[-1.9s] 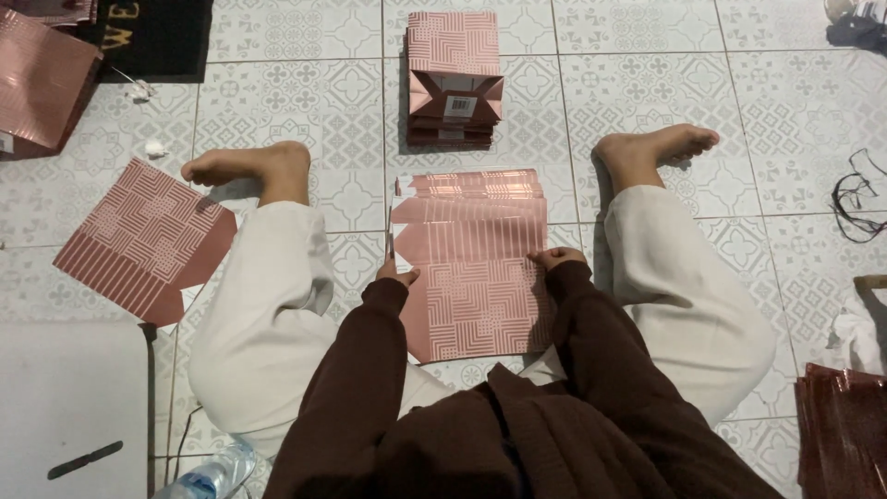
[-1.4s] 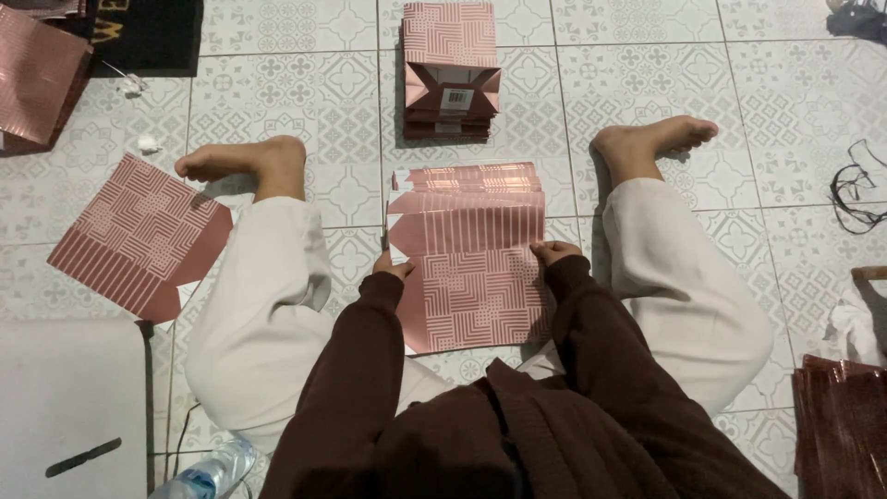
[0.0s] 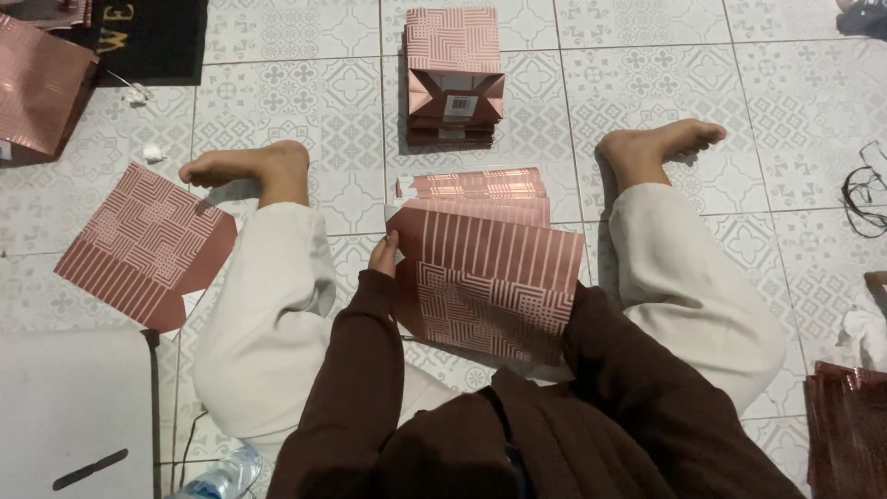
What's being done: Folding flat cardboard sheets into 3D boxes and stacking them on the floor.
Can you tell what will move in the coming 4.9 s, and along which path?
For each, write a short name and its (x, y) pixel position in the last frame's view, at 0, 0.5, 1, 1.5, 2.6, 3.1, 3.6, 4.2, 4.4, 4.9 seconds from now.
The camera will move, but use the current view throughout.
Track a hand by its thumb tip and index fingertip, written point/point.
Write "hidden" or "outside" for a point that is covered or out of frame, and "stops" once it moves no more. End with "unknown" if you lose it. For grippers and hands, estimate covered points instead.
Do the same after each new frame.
pink patterned flat cardboard sheet: (482, 281) (483, 270) (478, 264) (475, 250) (475, 271) (480, 282) (473, 287) (478, 291) stops
left hand: (398, 227)/(392, 228) (410, 242)/(381, 210) (406, 255)/(372, 197) (404, 255)/(389, 226) (515, 271)/(513, 242) (524, 272)/(526, 264) (530, 278)/(527, 274) (514, 283)/(512, 271) (516, 286)/(514, 272) (517, 285)/(516, 280)
right hand: (678, 134)/(639, 118) (708, 190)/(701, 147) (580, 237)/(563, 230) (560, 262)/(578, 234) (538, 261)/(544, 256) (539, 269)/(546, 260) (532, 273)/(539, 271) (534, 279)/(538, 271) (535, 275)/(541, 274) (527, 282)/(531, 279)

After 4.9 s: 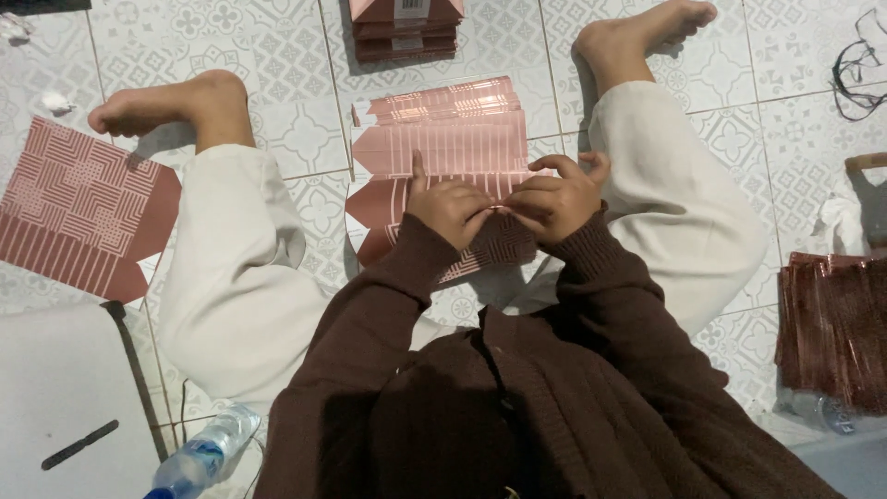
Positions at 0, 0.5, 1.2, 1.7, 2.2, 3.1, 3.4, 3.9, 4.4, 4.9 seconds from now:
pink patterned flat cardboard sheet: (455, 222) (458, 225) (464, 224) (470, 230) stops
left hand: (494, 211)/(493, 206) (481, 218)/(482, 202) (484, 219)/(480, 213) (464, 222)/(460, 206) (467, 221)/(461, 215) (470, 223)/(464, 222) (456, 220)/(453, 210) (458, 218)/(453, 218) (452, 218)/(445, 218) (444, 220)/(438, 221)
right hand: (503, 207)/(507, 202) (510, 209)/(512, 198) (494, 217)/(497, 213) (495, 211)/(498, 203) (486, 215)/(489, 211) (482, 223)/(479, 222) (487, 214)/(483, 209) (476, 219)/(471, 211) (464, 224)/(461, 216) (453, 227)/(454, 216)

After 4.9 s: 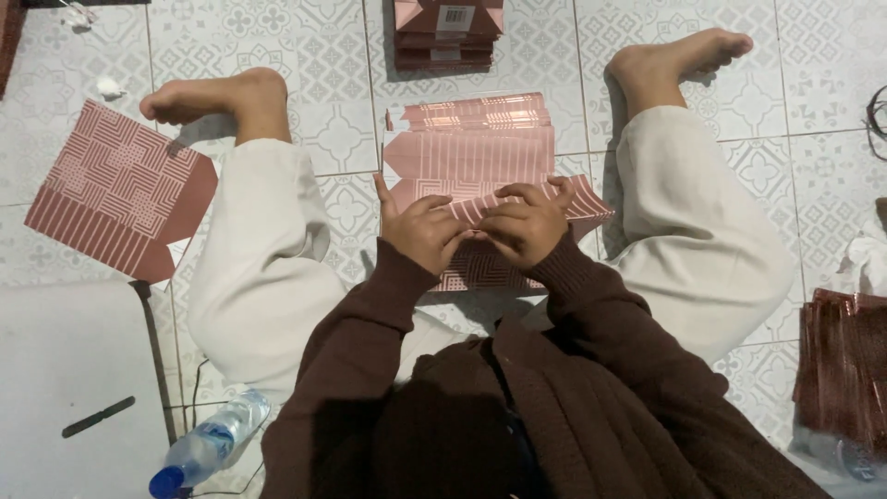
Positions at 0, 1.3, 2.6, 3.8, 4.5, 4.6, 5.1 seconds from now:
pink patterned flat cardboard sheet: (499, 236) (509, 229) (475, 207) (466, 194) (474, 189) (473, 192) (473, 197)
left hand: (471, 226)/(465, 226) (459, 227)/(450, 220) (389, 150)/(390, 153) (421, 152)/(416, 134) (456, 177)/(440, 138) stops
right hand: (481, 234)/(482, 223) (486, 218)/(485, 215) (492, 144)/(495, 146) (472, 129)/(479, 128) (462, 155)/(475, 117) (494, 143)/(514, 105) (457, 148)/(469, 114)

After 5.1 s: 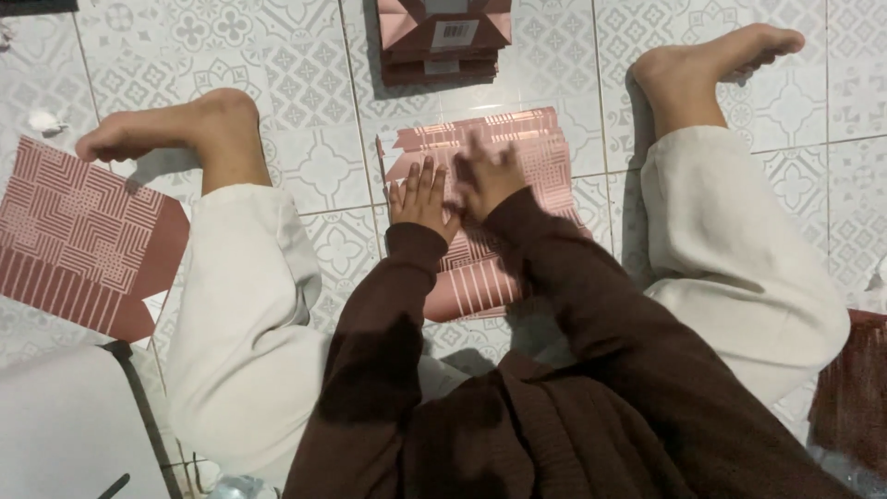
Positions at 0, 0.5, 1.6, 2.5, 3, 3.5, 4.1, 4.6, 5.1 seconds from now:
pink patterned flat cardboard sheet: (478, 233) (475, 232) (472, 229) (480, 233) (484, 241) (492, 238) (499, 228) (498, 211) (503, 212)
left hand: (457, 211)/(439, 167) (464, 211)/(427, 169) (439, 214)/(385, 179) (450, 212)/(428, 172) (439, 210)/(397, 160) (423, 184)/(378, 144) (504, 118)/(488, 104) (512, 131)/(500, 111) (492, 98)/(470, 67)
right hand: (459, 181)/(470, 139) (472, 178)/(496, 134) (500, 171)/(503, 147) (528, 164)/(542, 133) (556, 158)/(564, 151) (589, 161)/(601, 142) (566, 258)/(511, 288) (564, 253)/(507, 272) (594, 279)/(558, 287)

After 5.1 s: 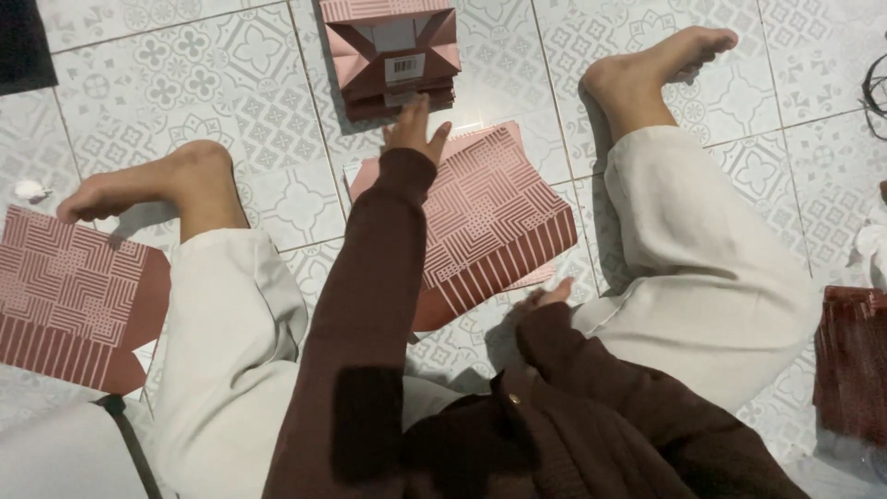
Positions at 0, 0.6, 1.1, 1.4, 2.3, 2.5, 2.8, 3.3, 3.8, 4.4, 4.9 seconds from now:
pink patterned flat cardboard sheet: (474, 229) (467, 225) (471, 232) (463, 214) (458, 218) (453, 218) (449, 214) (457, 222) stops
left hand: (448, 123)/(425, 97) (337, 205)/(346, 207) (368, 208)/(345, 192) (369, 153)/(357, 131) (434, 207)/(422, 163) (441, 203)/(421, 163) (446, 195)/(408, 158) (430, 188)/(408, 159) (435, 188)/(407, 160) (448, 200)/(416, 164) (430, 169)/(416, 151)
right hand: (570, 284)/(536, 296) (572, 137)/(515, 155) (545, 201)/(548, 183) (531, 209)/(548, 176) (391, 198)/(402, 175) (409, 188)/(422, 142) (497, 145)/(531, 110) (423, 203)/(434, 163) (476, 223)/(483, 183) (471, 236)/(467, 205) (469, 237)/(469, 205)

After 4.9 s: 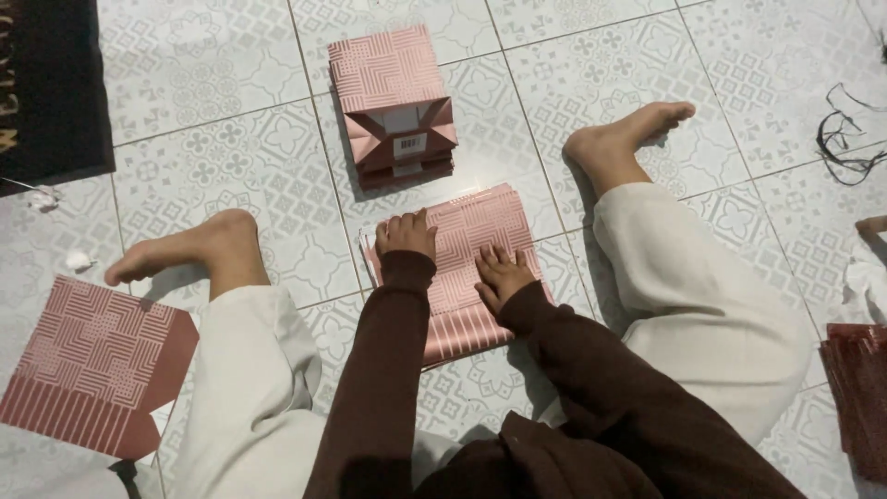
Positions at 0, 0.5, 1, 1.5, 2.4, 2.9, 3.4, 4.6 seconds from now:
pink patterned flat cardboard sheet: (457, 277) (454, 273) (449, 263) (450, 262) (446, 267) (456, 265) (449, 250) (448, 258)
left hand: (435, 226)/(422, 211) (431, 218)/(424, 214) (437, 231)/(434, 220) (455, 298)/(437, 274) (385, 251)/(352, 243) (394, 266)/(361, 249) (372, 238)/(341, 221) (433, 230)/(405, 210)
right hand: (474, 286)/(472, 257) (469, 280)/(472, 247) (453, 272)/(463, 237) (451, 272)/(460, 239) (498, 213)/(529, 186) (514, 228)/(529, 210) (516, 204)/(522, 192) (472, 200)/(494, 171)

